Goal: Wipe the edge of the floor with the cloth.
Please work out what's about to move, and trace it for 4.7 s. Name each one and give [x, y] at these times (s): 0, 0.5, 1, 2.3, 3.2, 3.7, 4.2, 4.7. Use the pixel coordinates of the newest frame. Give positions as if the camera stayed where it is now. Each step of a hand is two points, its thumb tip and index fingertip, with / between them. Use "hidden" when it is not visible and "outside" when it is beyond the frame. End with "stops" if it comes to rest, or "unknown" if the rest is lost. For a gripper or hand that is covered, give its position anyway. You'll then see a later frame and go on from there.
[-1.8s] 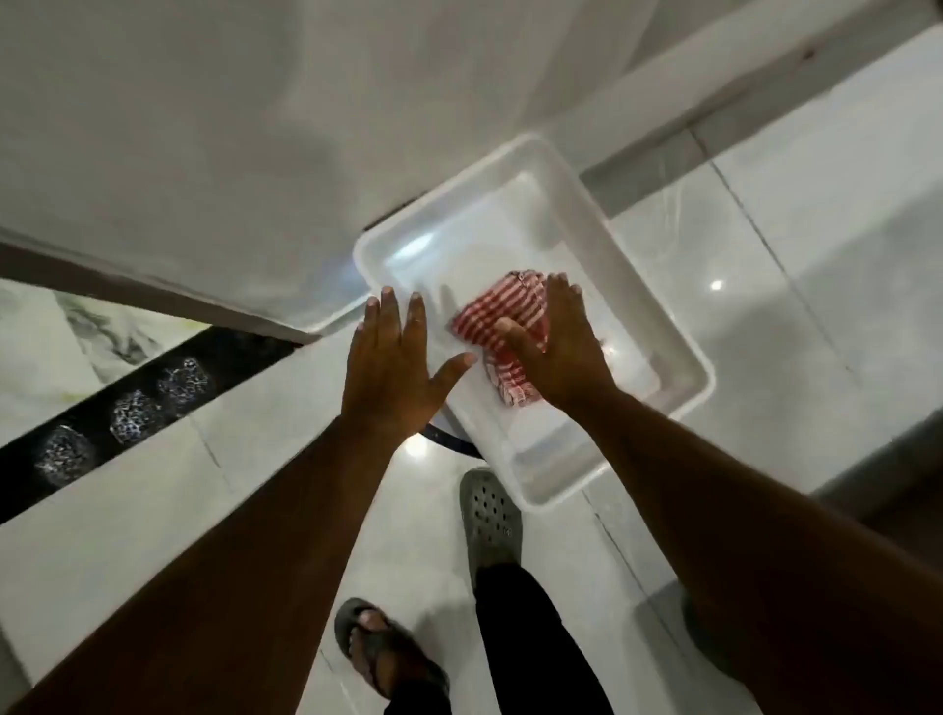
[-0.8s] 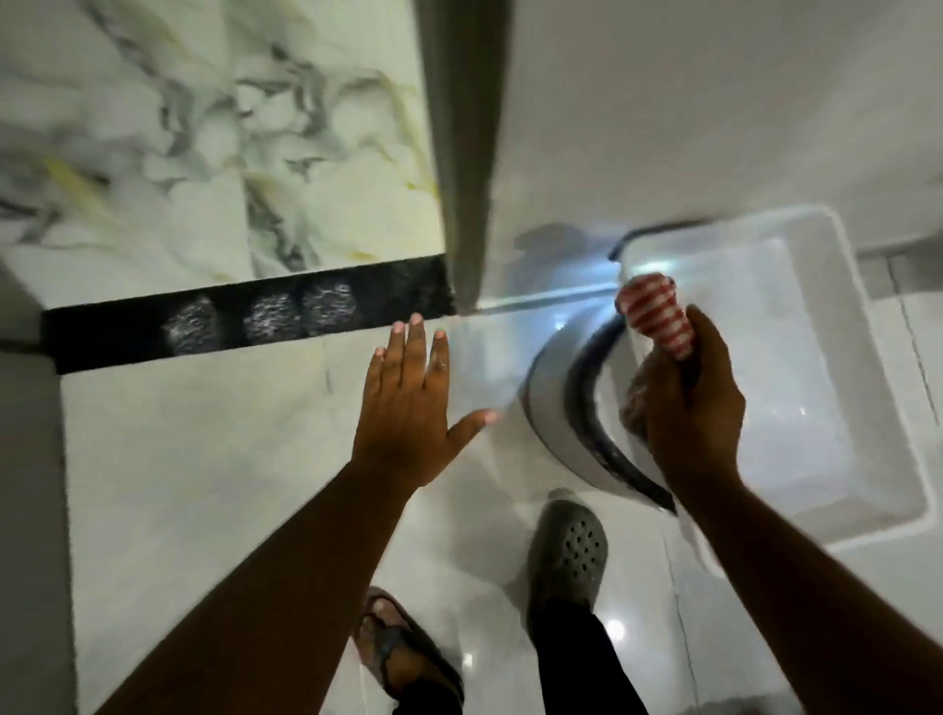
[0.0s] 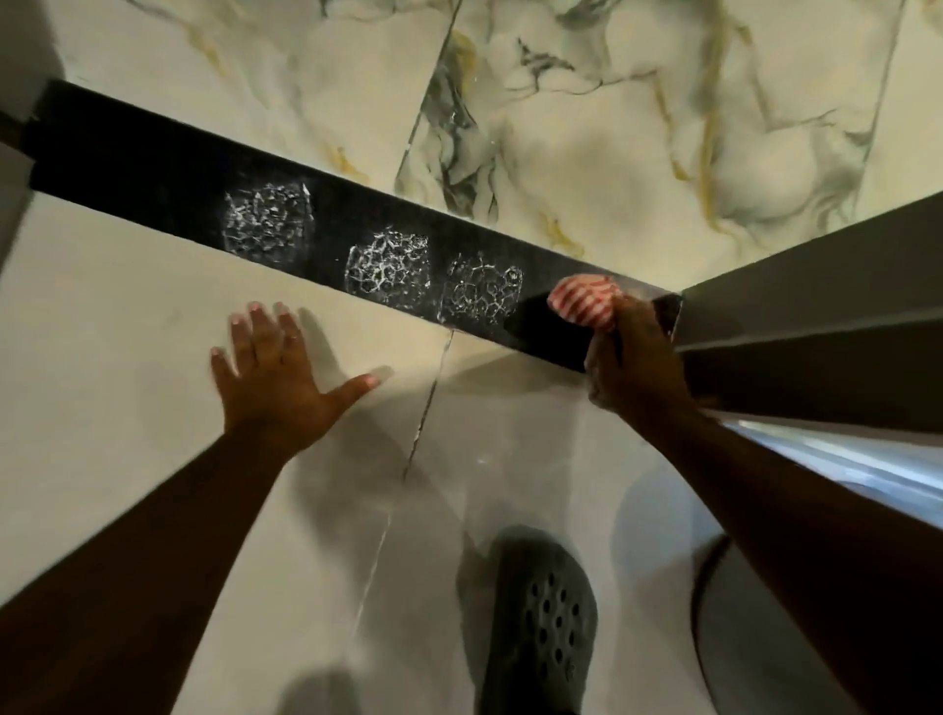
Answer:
red and white checked cloth: [592, 310] [516, 354] [565, 342] [528, 280] [516, 330] [562, 338] [502, 317] [488, 305]
left hand: [383, 376]/[277, 311] [371, 354]/[255, 317] [355, 344]/[259, 312] [355, 341]/[251, 311] [357, 342]/[256, 312] [355, 349]/[256, 317] [354, 340]/[252, 312] [250, 337]/[133, 310]
right hand: [600, 315]/[586, 309] [495, 398]/[499, 359] [534, 384]/[559, 341] [507, 312]/[528, 275] [484, 375]/[501, 329] [525, 381]/[539, 347] [476, 358]/[496, 320] [466, 354]/[480, 306]

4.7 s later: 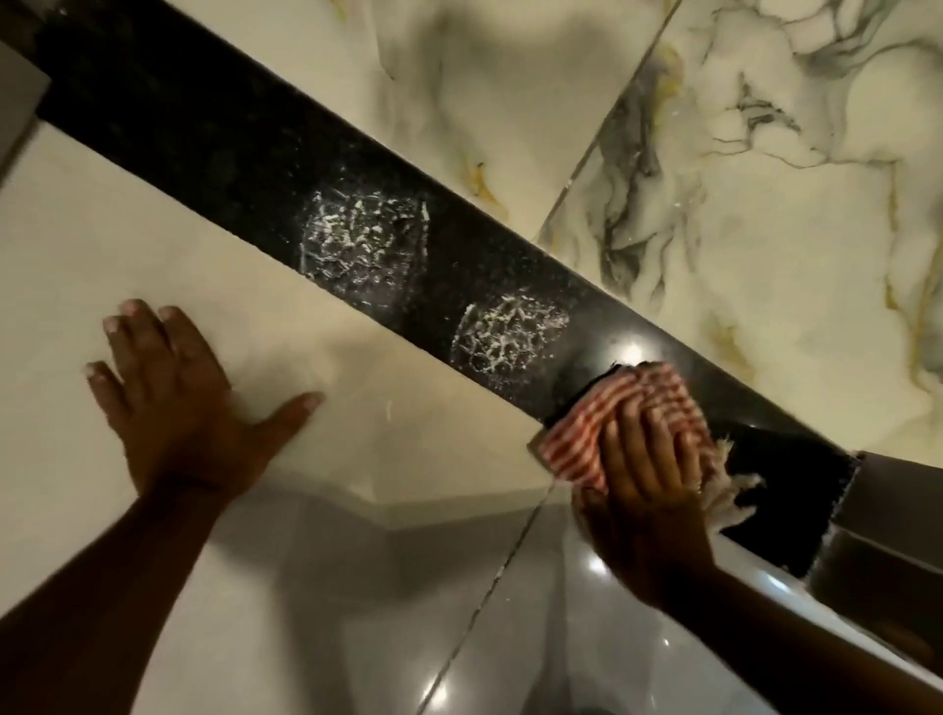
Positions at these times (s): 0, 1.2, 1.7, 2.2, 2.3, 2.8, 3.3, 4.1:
red and white checked cloth: [631, 425] [478, 333] [468, 351] [459, 368] [463, 294] [423, 268] [385, 259] [453, 243]
left hand: [314, 395]/[165, 323] [313, 394]/[184, 318] [322, 415]/[202, 329] [306, 399]/[175, 321] [307, 398]/[177, 320] [315, 391]/[176, 321] stops
right hand: [586, 478]/[614, 417] [436, 382]/[453, 321] unknown

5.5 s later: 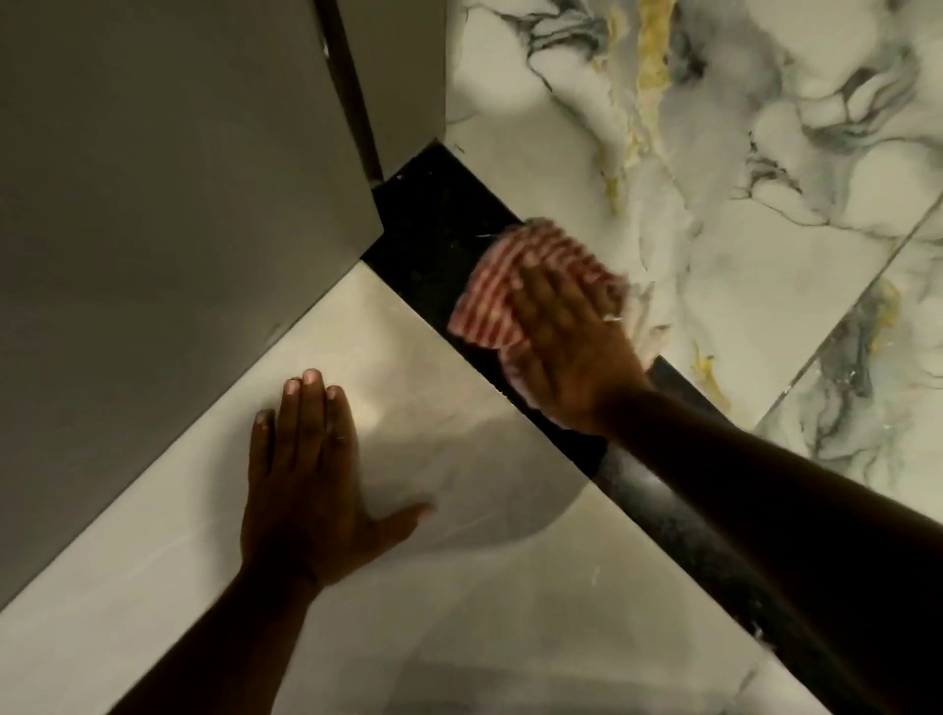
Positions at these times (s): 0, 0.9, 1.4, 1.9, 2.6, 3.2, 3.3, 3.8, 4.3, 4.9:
red and white checked cloth: [536, 288] [435, 282] [435, 234] [479, 313] [550, 290] [771, 467] [709, 520] [774, 582] [822, 632] [890, 650]
left hand: [426, 496]/[331, 392] [421, 503]/[330, 402] [423, 498]/[331, 396] [426, 491]/[331, 393] [420, 503]/[330, 394] [397, 474]/[300, 392] [481, 513]/[388, 429] [650, 635]/[538, 523] [644, 642]/[544, 524] [705, 710]/[612, 554]
right hand: [516, 335]/[528, 284] [415, 347]/[419, 291] [420, 297]/[412, 245] [461, 380]/[468, 320] [538, 338]/[547, 282] [722, 503]/[750, 441] [674, 567]/[702, 498] [733, 627]/[750, 566] [778, 678]/[798, 620] [832, 670]/[883, 636]

